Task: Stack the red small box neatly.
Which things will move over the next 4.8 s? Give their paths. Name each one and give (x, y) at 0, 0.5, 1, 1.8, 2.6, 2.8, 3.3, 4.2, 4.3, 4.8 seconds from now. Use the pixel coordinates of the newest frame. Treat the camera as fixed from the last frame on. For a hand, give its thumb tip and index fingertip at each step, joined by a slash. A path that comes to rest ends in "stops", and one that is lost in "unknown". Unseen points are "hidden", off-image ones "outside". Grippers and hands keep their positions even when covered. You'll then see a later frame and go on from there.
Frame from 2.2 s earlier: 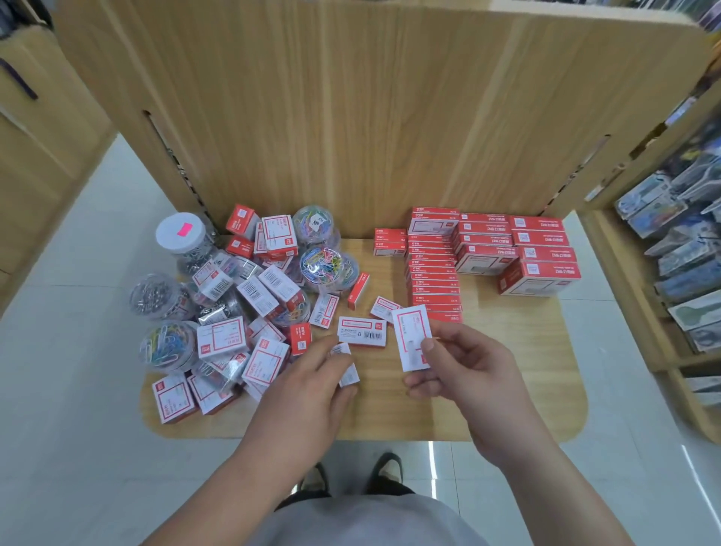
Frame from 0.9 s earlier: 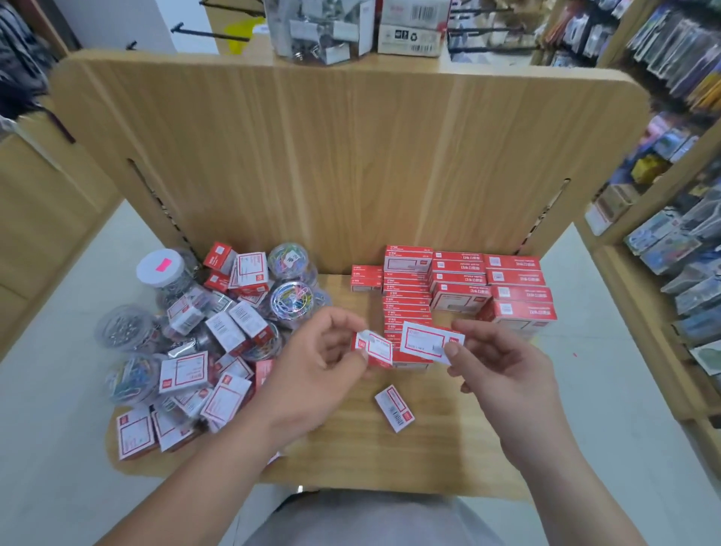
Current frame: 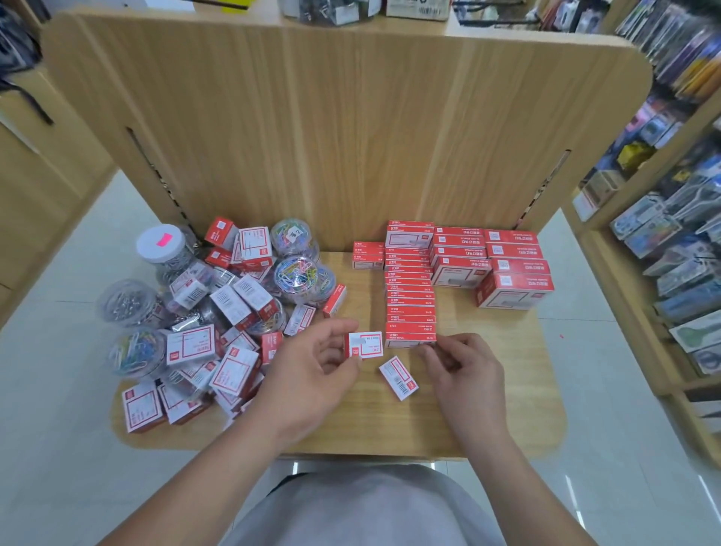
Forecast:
tiny red and white staple box: (365, 344) (406, 363) (458, 378) (401, 355) (363, 348) (365, 340) (384, 314) (369, 270) stops
tiny red and white staple box: (398, 377) (398, 377) (403, 380) (349, 356) (334, 347) (346, 347) (375, 326) (368, 276) stops
left hand: (358, 360)/(358, 326) (399, 388)/(398, 353) (415, 391)/(414, 365) (347, 382)/(334, 337) (324, 347)/(314, 339) (339, 344)/(333, 344) (371, 336)/(375, 275) (351, 286)/(347, 271) (352, 284)/(348, 273) (345, 266)/(345, 260)
right hand: (424, 349)/(426, 341) (424, 365)/(427, 346) (463, 380)/(467, 368) (410, 366)/(413, 339) (368, 358)/(371, 334) (368, 353)/(369, 331) (374, 332)/(367, 282) (434, 257)/(428, 251) (440, 264)/(435, 257) (373, 330)/(369, 326)

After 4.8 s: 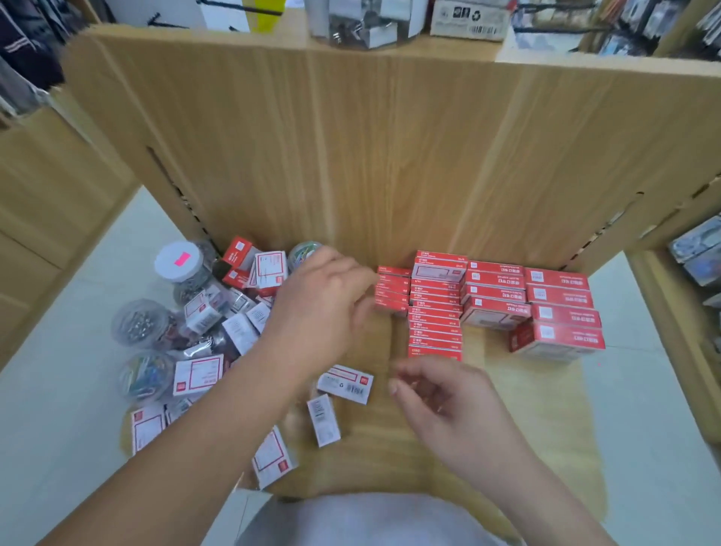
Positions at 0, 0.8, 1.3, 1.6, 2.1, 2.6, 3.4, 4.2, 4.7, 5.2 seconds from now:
flat red and white staple box: (346, 384) (409, 415) (400, 408) (408, 388) (430, 303) (440, 275) stops
small red and white box: (323, 420) (348, 408) (353, 404) (357, 401) (362, 397) (362, 397) (355, 399) (320, 408) (323, 415) (323, 415)
left hand: (367, 303)/(367, 296) (351, 432)/(365, 378) (383, 422)/(400, 388) (387, 406)/(393, 371) (415, 317)/(413, 306) (426, 280)/(417, 279) (284, 391)/(296, 388) (232, 486)/(215, 480) (232, 438)/(224, 398) (281, 404)/(288, 392)
right hand: (391, 383)/(387, 378) (406, 446)/(412, 419) (440, 404)/(418, 432) (450, 411)/(429, 394) (471, 322)/(469, 308) (499, 307)/(490, 311) (346, 410)/(351, 367) (311, 403)/(329, 401) (279, 387)/(289, 365) (330, 347)/(346, 346)

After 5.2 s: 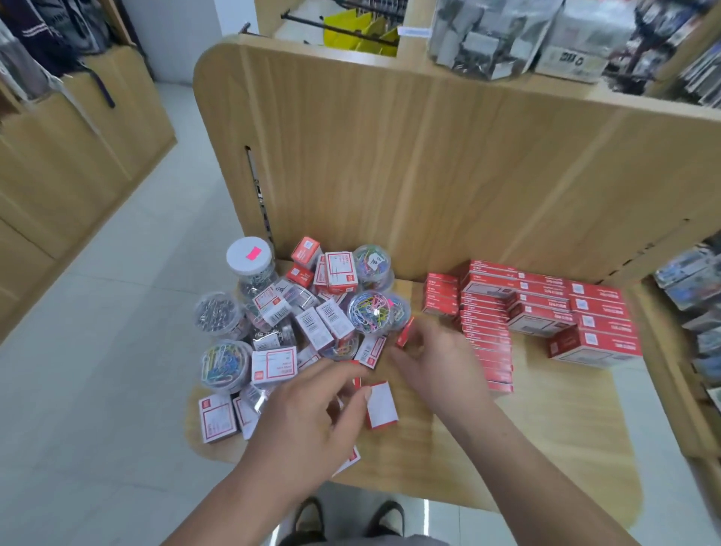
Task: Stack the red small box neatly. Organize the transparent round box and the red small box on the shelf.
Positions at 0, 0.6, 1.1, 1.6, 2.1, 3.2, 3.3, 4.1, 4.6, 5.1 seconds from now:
tiny red and white staple box: (406, 332) (421, 353) (413, 371) (418, 361) (439, 331) (445, 316) (445, 316) (441, 317) stops
clear round tub of colored paper clips: (371, 312) (371, 312) (371, 312) (371, 312) (371, 312) (371, 312) (371, 312) (371, 312) (435, 448) (417, 447)
left hand: (364, 394)/(374, 382) (367, 391)/(376, 389) (352, 391)/(363, 378) (413, 392)/(417, 362) (425, 335)/(432, 325) (429, 327)/(423, 324) (436, 326)/(427, 319) (356, 405)/(352, 404) (407, 451)/(412, 437) (332, 493)/(335, 479)
right hand: (391, 345)/(407, 345) (412, 354)/(418, 343) (419, 369)/(411, 344) (431, 368)/(438, 345) (499, 345)/(498, 350) (501, 357)/(500, 365) (497, 353)/(496, 359) (395, 333)/(403, 321) (424, 448)/(429, 432) (406, 475)/(406, 416)

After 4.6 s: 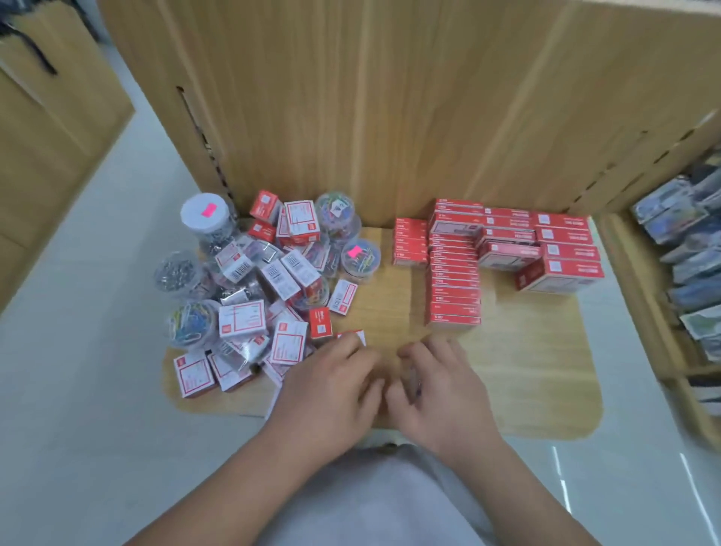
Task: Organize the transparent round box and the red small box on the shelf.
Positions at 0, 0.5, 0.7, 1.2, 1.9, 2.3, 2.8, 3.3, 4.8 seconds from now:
clear round tub of colored paper clips: (408, 381) (391, 382) (382, 378) hidden hidden (392, 374) stops
small red and white box: (288, 342) (288, 342) (288, 342) (288, 342) (297, 341) (368, 353) (353, 355) (348, 340) (351, 365)
tiny red and white staple box: (342, 296) (342, 296) (342, 296) (342, 296) (342, 296) (342, 296) (342, 296) (342, 296) (351, 263)
left hand: (379, 384)/(383, 371) (311, 428)/(311, 416) (291, 420)/(293, 407) (215, 396)/(217, 391) (219, 407)/(197, 364) (254, 430)/(250, 412) (278, 418)/(280, 400) (258, 371)/(262, 354) (340, 274)/(337, 240)
right hand: (397, 382)/(403, 367) (384, 408)/(381, 356) (367, 417)/(376, 364) (315, 350)/(303, 313) (280, 365)/(284, 317) (337, 363)/(366, 321) (325, 370)/(348, 329) (307, 331)/(328, 318) (347, 269)/(353, 246)

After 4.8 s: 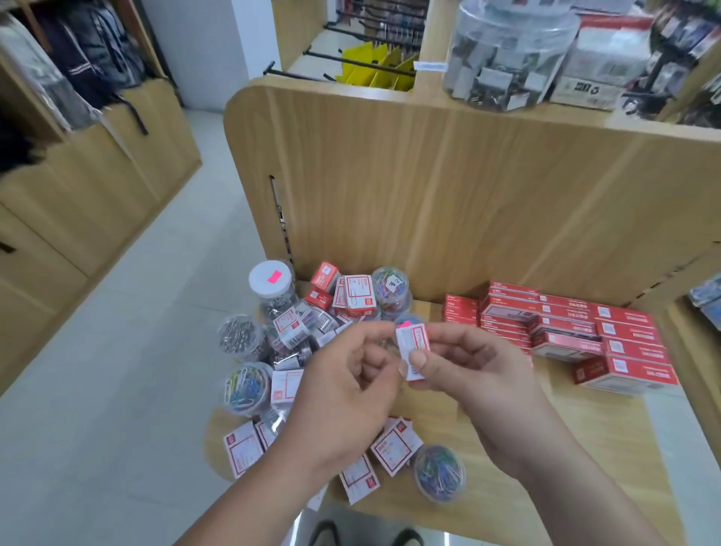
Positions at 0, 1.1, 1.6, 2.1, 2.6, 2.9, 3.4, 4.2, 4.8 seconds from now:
tiny red and white staple box: (413, 351) (472, 335) (470, 356) (505, 368) (474, 357) (460, 345) stops
small red and white box: (359, 293) (406, 313) (444, 362) (456, 377) (428, 360) (409, 347) (411, 344) (436, 327) (436, 294)
left hand: (401, 360)/(404, 329) (431, 336)/(411, 295) (458, 388)/(457, 335) (474, 402)/(464, 339) (442, 382)/(441, 331) (419, 369)/(420, 316) (427, 369)/(419, 320) (424, 330)/(435, 309) (387, 318)/(391, 303)
right hand: (412, 359)/(416, 333) (487, 341)/(479, 331) (481, 373)/(479, 365) (507, 390)/(509, 339) (478, 361)/(471, 341) (462, 350)/(469, 349) (477, 353)/(477, 357) (447, 334)/(448, 297) (440, 298)/(440, 284)

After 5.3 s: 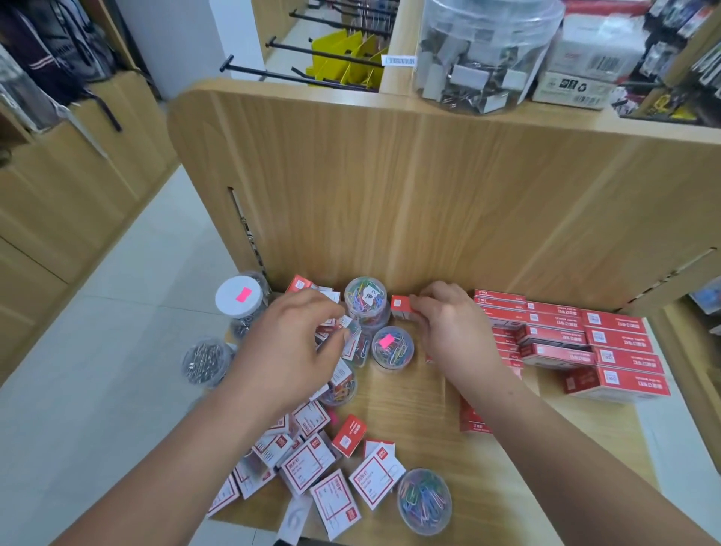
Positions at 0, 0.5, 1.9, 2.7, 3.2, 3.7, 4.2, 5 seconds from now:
clear round tub with pink sticker: (392, 348) (387, 350) (373, 411) stops
small red and white box: (330, 361) (330, 361) (346, 352) (418, 351) (406, 323) stops
small red and white box: (262, 415) (262, 415) (262, 415) (262, 415) (262, 415) (262, 415) (262, 415) (304, 404)
left hand: (342, 331)/(341, 316) (283, 358)/(293, 342) (334, 407)/(321, 372) (399, 356)/(414, 321) (340, 344)/(345, 323) (244, 396)/(251, 377) (203, 449)/(185, 398) (290, 416)/(288, 381)
right hand: (422, 319)/(415, 312) (396, 340)/(403, 334) (350, 363)/(344, 354) (434, 354)/(418, 329) (414, 337)/(424, 328) (331, 357)/(337, 347) (266, 401)/(265, 381) (301, 440)/(301, 367)

